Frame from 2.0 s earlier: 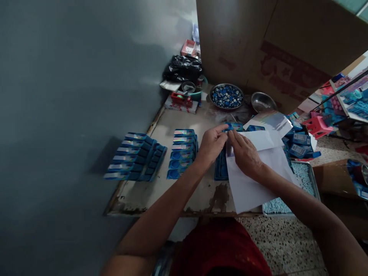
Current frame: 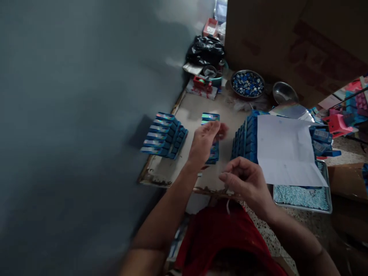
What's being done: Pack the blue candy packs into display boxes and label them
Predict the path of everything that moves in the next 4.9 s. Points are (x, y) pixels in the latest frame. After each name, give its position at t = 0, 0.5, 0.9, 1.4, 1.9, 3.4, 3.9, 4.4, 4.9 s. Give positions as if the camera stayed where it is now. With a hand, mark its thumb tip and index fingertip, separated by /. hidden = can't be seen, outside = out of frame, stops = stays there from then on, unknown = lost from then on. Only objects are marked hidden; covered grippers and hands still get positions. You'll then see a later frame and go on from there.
holographic label strip: (221, 176) (197, 160) (200, 141) (203, 137) (206, 138) (206, 138) (206, 138) (206, 138) hidden
holographic label strip: (228, 206) hidden hidden hidden hidden (204, 147) (204, 148) (204, 148) hidden
left hand: (222, 119)/(227, 126) (193, 158)/(192, 159) (196, 137)/(192, 140) (198, 134)/(195, 137) (190, 138)/(185, 139) (200, 143)/(196, 149) (199, 142)/(198, 151) (188, 145)/(182, 148) (277, 115)/(279, 117)
right hand: (220, 174)/(224, 176) (196, 158)/(205, 162) (203, 137)/(208, 141) (207, 135)/(211, 138) (202, 128)/(214, 134) (206, 144)/(216, 141) (206, 144)/(219, 144) (212, 153)/(217, 143) (357, 117)/(347, 118)

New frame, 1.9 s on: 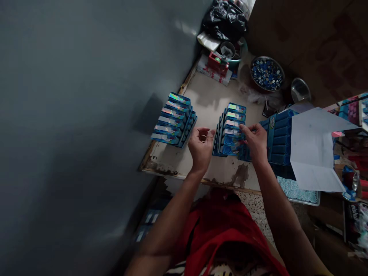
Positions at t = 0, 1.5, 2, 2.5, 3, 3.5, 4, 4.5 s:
white sheet of holographic labels: (314, 148) (314, 148) (314, 148) (314, 148) (314, 157) (287, 156) (300, 159) (299, 160)
left hand: (219, 131)/(211, 131) (227, 137)/(221, 143) (229, 137)/(221, 144) (211, 137)/(205, 139) (314, 120)/(314, 123) (296, 134)/(298, 121) (313, 127)/(300, 130) (306, 124)/(297, 130)
right hand: (240, 124)/(248, 131) (232, 139)/(243, 137) (234, 139)/(244, 140) (244, 151)/(247, 140) outside (306, 138)/(311, 123) (314, 131)/(316, 118) (306, 141)/(299, 127)

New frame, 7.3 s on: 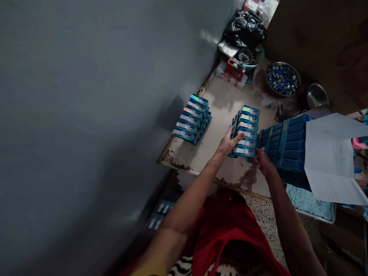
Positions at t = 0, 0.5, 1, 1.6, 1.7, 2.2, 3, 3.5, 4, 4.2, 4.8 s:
white sheet of holographic labels: (331, 157) (331, 157) (331, 157) (331, 157) (331, 157) (331, 157) (331, 157) (331, 156) (310, 167) (308, 167) (319, 171)
blue six-slot display box: (247, 132) (219, 123) (184, 109) stops
holographic label strip: (247, 134) (218, 126) (184, 107) (184, 107) (184, 107) (184, 107) hidden hidden hidden hidden hidden
holographic label strip: (245, 143) (211, 135) (179, 115) (179, 115) (179, 115) (179, 115) hidden hidden hidden hidden hidden
holographic label strip: (243, 151) (205, 145) (175, 124) (175, 124) (175, 124) (175, 124) hidden hidden hidden hidden hidden
holographic label strip: hidden hidden hidden (236, 137) (236, 132) (237, 118) (241, 120) stops
left hand: (243, 135)/(237, 130) (217, 124)/(214, 114) (181, 109)/(168, 104) (234, 135)/(229, 137) (234, 129)/(229, 132) (235, 115)/(231, 118) (239, 120)/(232, 122) (322, 126)/(329, 119) (313, 135)/(316, 126) (313, 135)/(312, 130) (329, 134)/(320, 134)
right hand: (261, 147)/(250, 152) (219, 142)/(217, 142) (229, 122)/(225, 130) (239, 130)/(242, 128) (241, 129)/(245, 125) (243, 118)/(246, 112) (243, 120)/(250, 119) (356, 198)/(354, 198) (328, 158)/(320, 149) (324, 157)/(318, 149) (325, 148)/(320, 137)

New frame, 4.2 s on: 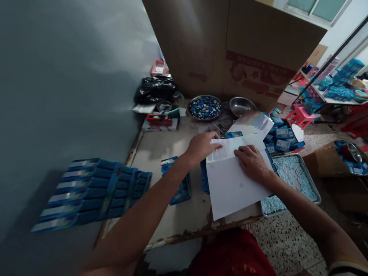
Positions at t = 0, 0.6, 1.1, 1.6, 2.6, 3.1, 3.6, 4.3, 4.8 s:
white sheet of holographic labels: (237, 173) (239, 174) (240, 155) stops
holographic label strip: hidden hidden hidden (151, 195) (162, 170) (166, 168) stops
holographic label strip: hidden hidden hidden hidden (171, 179) (167, 178) (150, 186) (159, 177) (163, 176)
left hand: (220, 145)/(218, 140) (218, 142)/(217, 143) (203, 134)/(201, 132) (135, 196)/(155, 195) (159, 169)/(157, 172) (142, 179)/(149, 179) (151, 186)/(156, 188) (159, 179)/(159, 182) unknown
right hand: (240, 157)/(234, 153) (230, 152)/(223, 144) (175, 261)/(177, 273) (154, 191)/(168, 190) (169, 166)/(174, 166) (162, 164)/(175, 162) (155, 178)/(171, 170) (168, 173)/(173, 167) (155, 200)/(162, 189)

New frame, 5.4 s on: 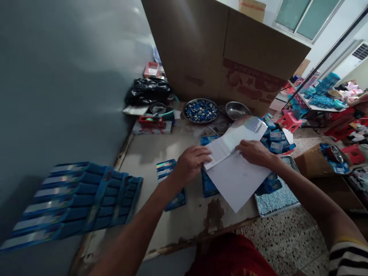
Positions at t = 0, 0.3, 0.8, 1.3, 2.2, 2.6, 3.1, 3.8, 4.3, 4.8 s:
white sheet of holographic labels: (237, 163) (234, 165) (232, 164) (237, 164) (237, 155) stops
holographic label strip: hidden hidden hidden hidden (223, 190) (150, 206) (158, 199) (162, 187) (167, 186) (167, 186)
holographic label strip: hidden hidden hidden hidden hidden hidden hidden hidden (174, 193) (157, 202)
left hand: (201, 160)/(211, 161) (215, 150)/(222, 149) (225, 146)/(220, 135) (222, 135)/(227, 127) (210, 129)/(210, 122) (104, 205)/(150, 199) (148, 201)/(153, 201) (157, 187)/(155, 188) (160, 186)/(154, 193) (146, 205)/(154, 207)
right hand: (244, 151)/(238, 149) (241, 153)/(238, 155) (232, 156)/(230, 148) (233, 137)/(227, 130) (223, 196)/(226, 200) (141, 212)/(155, 210) (156, 195)/(162, 197) (164, 183)/(169, 185) (166, 182)/(180, 176) (152, 189)/(170, 182)

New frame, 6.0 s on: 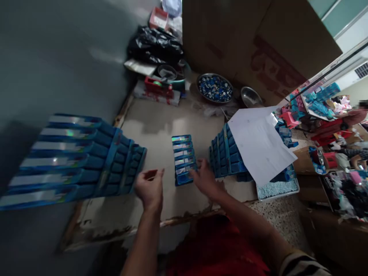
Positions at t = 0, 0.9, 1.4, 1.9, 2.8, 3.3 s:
white sheet of holographic labels: (262, 144) (262, 155) (259, 160) (261, 159) (260, 150) (260, 150)
holographic label strip: hidden hidden (260, 134) (277, 136) (177, 200) (172, 185)
left hand: (166, 164)/(158, 170) (248, 136)/(255, 136) (262, 126)/(256, 129) (255, 127)/(252, 129) (167, 197)/(177, 195) (161, 179)/(168, 187)
right hand: (189, 174)/(190, 165) (269, 128)/(266, 126) (265, 127)/(257, 121) (277, 141)/(274, 145) (183, 197)/(195, 193) (174, 185)/(185, 186)

